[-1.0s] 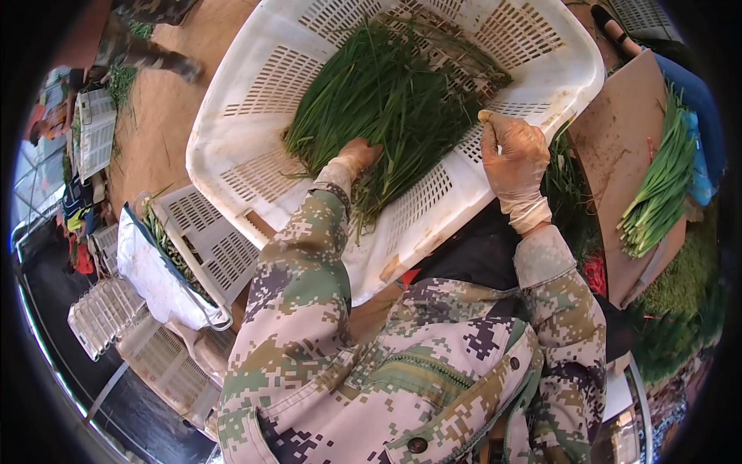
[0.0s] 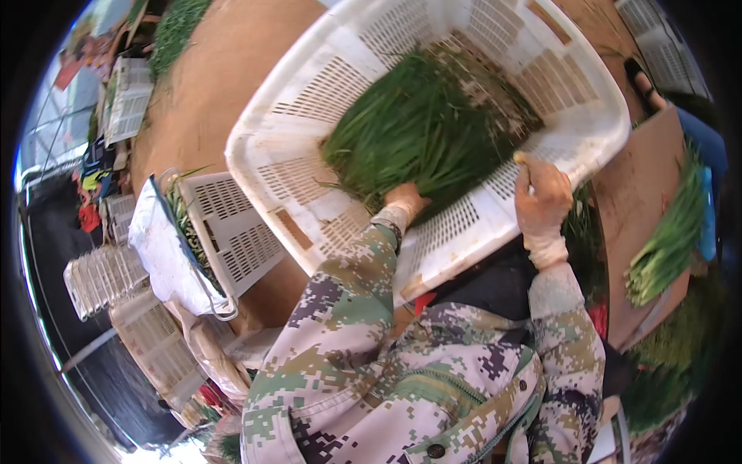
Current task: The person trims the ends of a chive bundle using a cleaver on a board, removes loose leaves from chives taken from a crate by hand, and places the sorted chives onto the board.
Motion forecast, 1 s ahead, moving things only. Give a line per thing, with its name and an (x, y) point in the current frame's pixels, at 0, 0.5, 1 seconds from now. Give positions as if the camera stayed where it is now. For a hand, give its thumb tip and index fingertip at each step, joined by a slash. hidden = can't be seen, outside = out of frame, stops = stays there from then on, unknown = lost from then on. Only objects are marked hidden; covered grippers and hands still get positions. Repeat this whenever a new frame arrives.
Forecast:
left hand: (428, 201)/(413, 193) (417, 199)/(413, 195) (387, 169)/(379, 163)

